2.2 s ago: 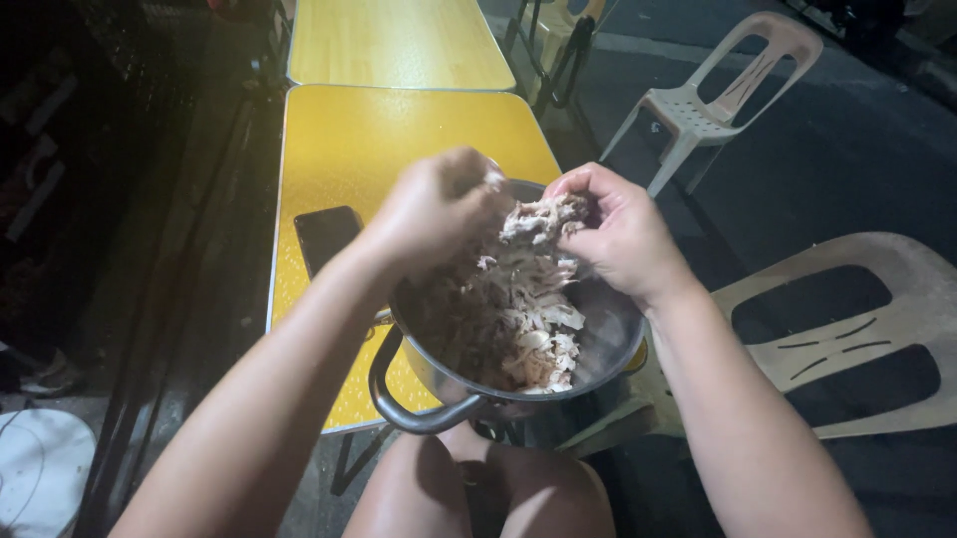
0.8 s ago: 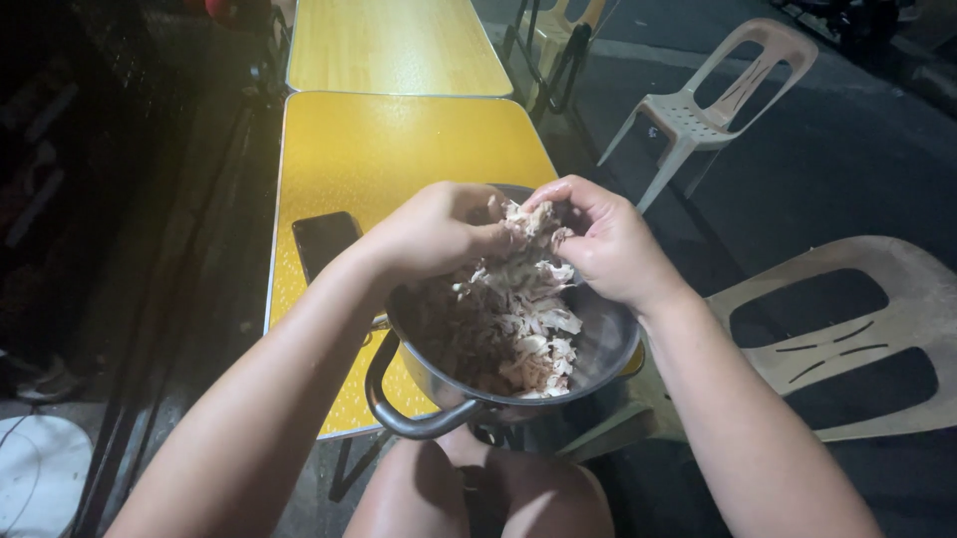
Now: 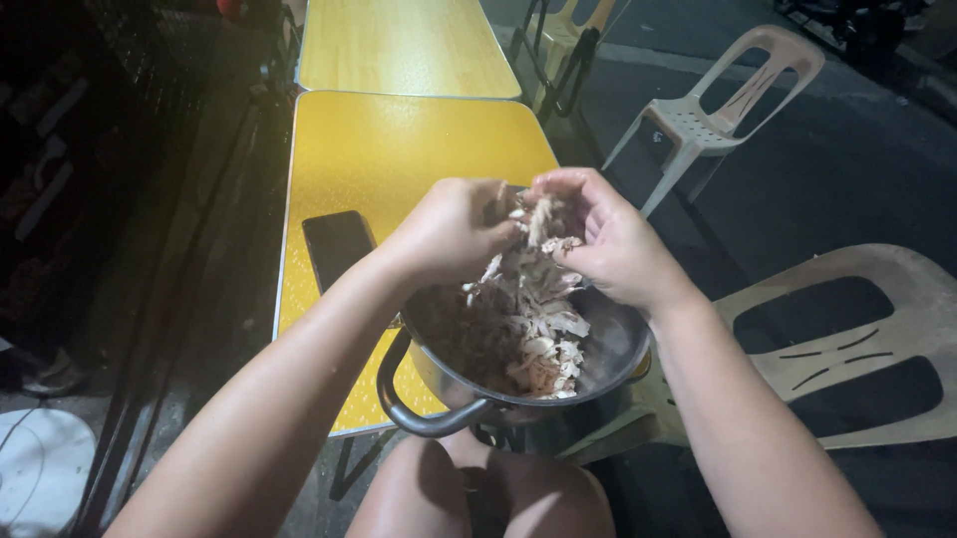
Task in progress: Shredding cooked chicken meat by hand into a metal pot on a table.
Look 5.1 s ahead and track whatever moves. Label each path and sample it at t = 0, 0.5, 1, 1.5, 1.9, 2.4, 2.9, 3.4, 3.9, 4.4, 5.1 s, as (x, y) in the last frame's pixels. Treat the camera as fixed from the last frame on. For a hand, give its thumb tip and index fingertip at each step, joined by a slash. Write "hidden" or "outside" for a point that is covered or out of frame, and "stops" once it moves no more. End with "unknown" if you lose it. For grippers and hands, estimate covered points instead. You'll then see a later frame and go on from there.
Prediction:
cooked chicken meat: (541, 221) (535, 223) (534, 216) (547, 217) (552, 222) (551, 210) (547, 207) (546, 203) (545, 218) (542, 226) (542, 265)
left hand: (516, 230)/(509, 226) (532, 239)/(528, 233) (515, 231)/(507, 217) (504, 204)/(496, 199) (526, 262)/(519, 241) (532, 251)/(515, 230) (531, 241)/(518, 213) (524, 228)/(520, 218) (527, 225)/(528, 197) (511, 236)/(513, 220) (486, 290)/(474, 292)
right hand: (551, 260)/(537, 186) (528, 259)/(512, 201) (557, 251)/(518, 199) (522, 236)/(519, 215) (548, 201)/(543, 195) (535, 237)/(531, 195) (540, 251)/(522, 193) (538, 236)/(517, 196) (532, 249)/(526, 235) (539, 243)/(531, 200) (568, 274)/(548, 251)

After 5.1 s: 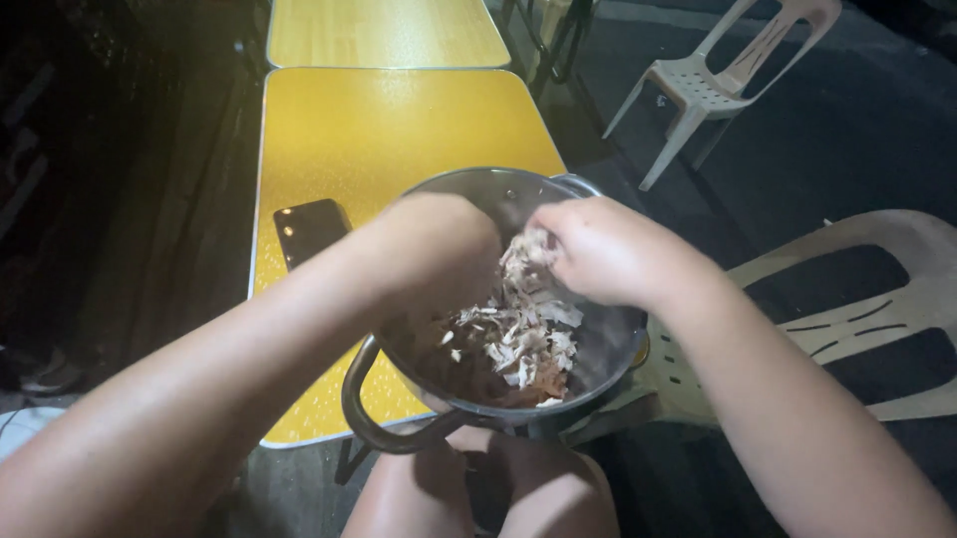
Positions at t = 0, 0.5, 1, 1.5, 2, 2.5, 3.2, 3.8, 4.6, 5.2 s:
cooked chicken meat: (528, 257) (515, 269) (512, 276) (514, 280) (499, 201) (496, 201) (486, 203) (470, 181) stops
left hand: (468, 287)/(457, 288) (500, 387)/(553, 344) (505, 404)/(513, 393) (514, 394)/(523, 394) (498, 224)/(504, 190) (513, 220)/(503, 215) (488, 245)/(491, 215) (482, 215)/(489, 186) (492, 224)/(502, 175) (493, 227)/(485, 183)
right hand: (556, 266)/(535, 240) (562, 206)/(524, 173) (547, 220)/(512, 189) (545, 213)/(517, 180) (521, 229)/(509, 177) (527, 234)/(508, 202) (520, 205)/(509, 195) (527, 197)/(500, 196) (479, 250)/(499, 232) (515, 219)/(517, 238)

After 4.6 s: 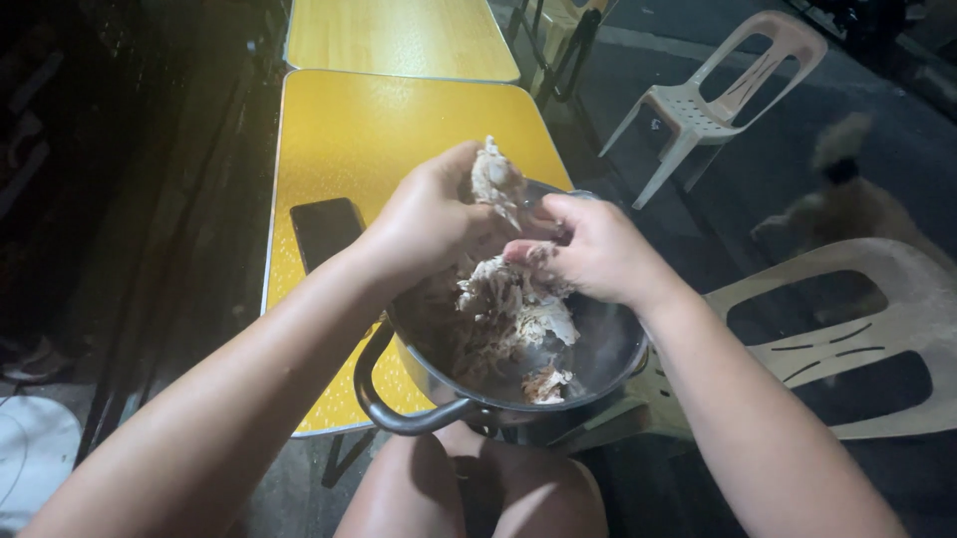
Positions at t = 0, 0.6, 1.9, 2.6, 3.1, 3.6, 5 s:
cooked chicken meat: (498, 184) (499, 190) (540, 215) (532, 210) (535, 212) (542, 212) (513, 224)
left hand: (514, 228)/(524, 182) (514, 231)/(507, 189) (504, 212)/(521, 205) (523, 222)/(507, 211) (504, 230)/(500, 226) (500, 248)/(489, 245) (524, 239)/(519, 212)
right hand: (500, 252)/(519, 236) (534, 224)/(536, 242) (524, 238)/(523, 197) (533, 235)/(530, 212) (518, 233)/(521, 203) (524, 224)/(538, 206) (509, 251)/(514, 235)

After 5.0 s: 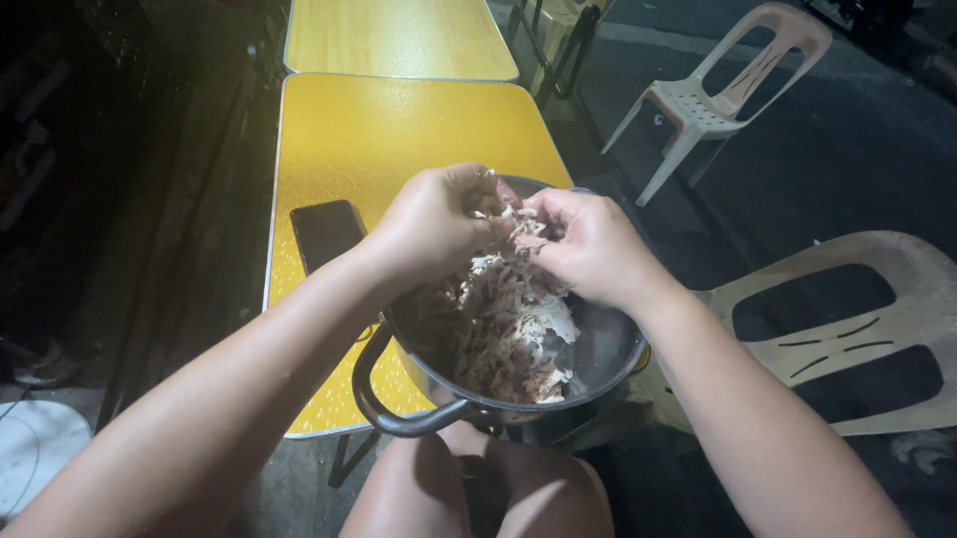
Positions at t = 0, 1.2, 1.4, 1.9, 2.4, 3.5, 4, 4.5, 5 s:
cooked chicken meat: (511, 221) (528, 205) (526, 208) (532, 216) (526, 207) (513, 250) (521, 223) (539, 202) (548, 188)
left hand: (523, 236)/(517, 209) (510, 209)/(515, 193) (526, 224)/(518, 189) (516, 224)/(513, 206) (517, 213)/(504, 200) (500, 273)/(480, 264) (486, 228)/(500, 203) (538, 230)/(516, 197) (553, 227)/(535, 205)
right hand: (508, 248)/(512, 231) (550, 216)/(538, 212) (534, 225)/(510, 220) (528, 227)/(530, 222) (528, 223)/(525, 209) (530, 249)/(505, 210) (523, 243)/(511, 231) (543, 234)/(539, 203) (550, 207)/(540, 215)

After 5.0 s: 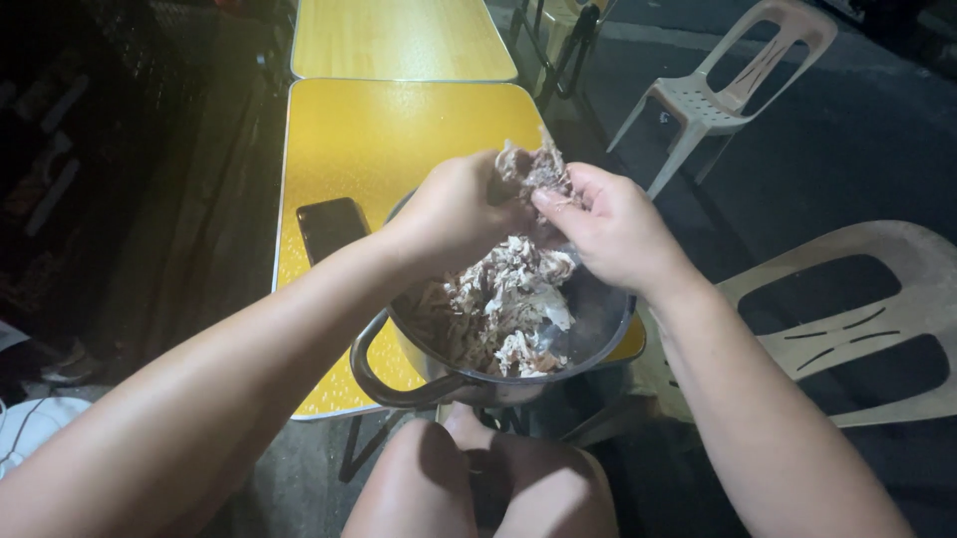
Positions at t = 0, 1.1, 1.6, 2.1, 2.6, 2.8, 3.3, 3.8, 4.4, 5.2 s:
cooked chicken meat: (534, 176) (520, 248) (524, 200) (518, 200) (506, 284) (507, 297) (517, 246) (540, 199) stops
left hand: (540, 213)/(524, 194) (488, 274)/(483, 272) (515, 223)/(499, 235) (524, 248)/(517, 190) (491, 234)/(486, 226) (486, 333)/(453, 316) (488, 255)/(484, 244) (517, 233)/(528, 190) (512, 227)/(526, 203) (519, 211)/(534, 179)
right hand: (535, 193)/(526, 201) (534, 233)/(515, 212) (539, 248)/(520, 208) (541, 225)/(533, 195) (553, 264)/(519, 226) (523, 313)/(479, 264) (534, 288)/(532, 262) (544, 231)/(529, 225) (537, 237)/(525, 230) (557, 225)/(532, 227)

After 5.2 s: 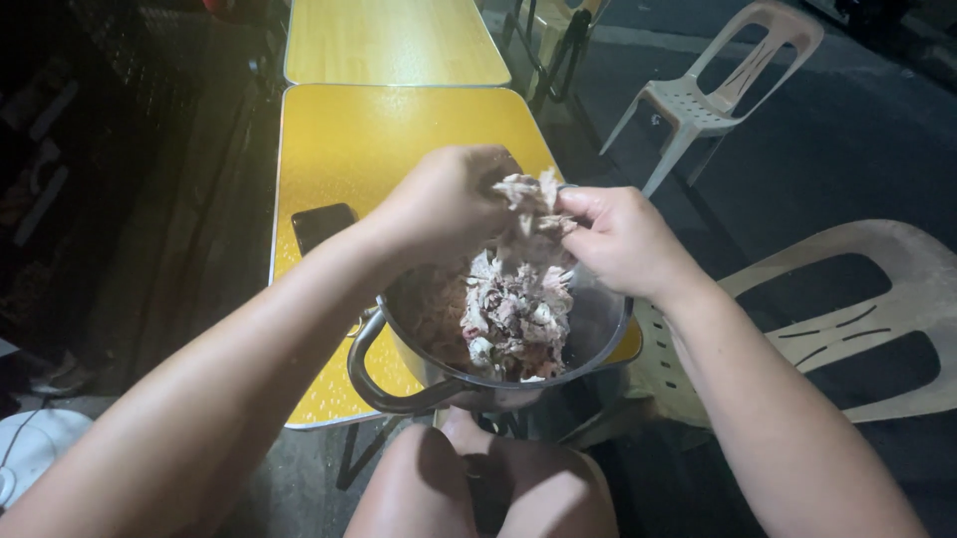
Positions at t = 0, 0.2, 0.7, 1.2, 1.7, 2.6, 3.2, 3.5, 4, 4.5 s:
cooked chicken meat: (532, 200) (533, 195) (515, 205) (499, 297) (493, 290) (487, 272) (520, 224) (519, 230) (506, 226) (501, 221)
left hand: (514, 216)/(528, 185) (506, 217)/(521, 188) (486, 202)/(502, 173) (459, 272)/(457, 276) (445, 239)/(455, 224) (453, 237)/(451, 234) (500, 261)/(494, 215) (470, 222)/(486, 187) (491, 223)/(494, 198) (509, 215)/(510, 200)
right hand: (552, 230)/(527, 233) (543, 219)/(543, 215) (552, 204)/(530, 217) (524, 288)/(483, 243) (505, 271)/(475, 240) (502, 300)/(479, 277) (514, 264)/(500, 222) (531, 268)/(514, 234) (549, 278)/(504, 222) (525, 205)/(514, 204)

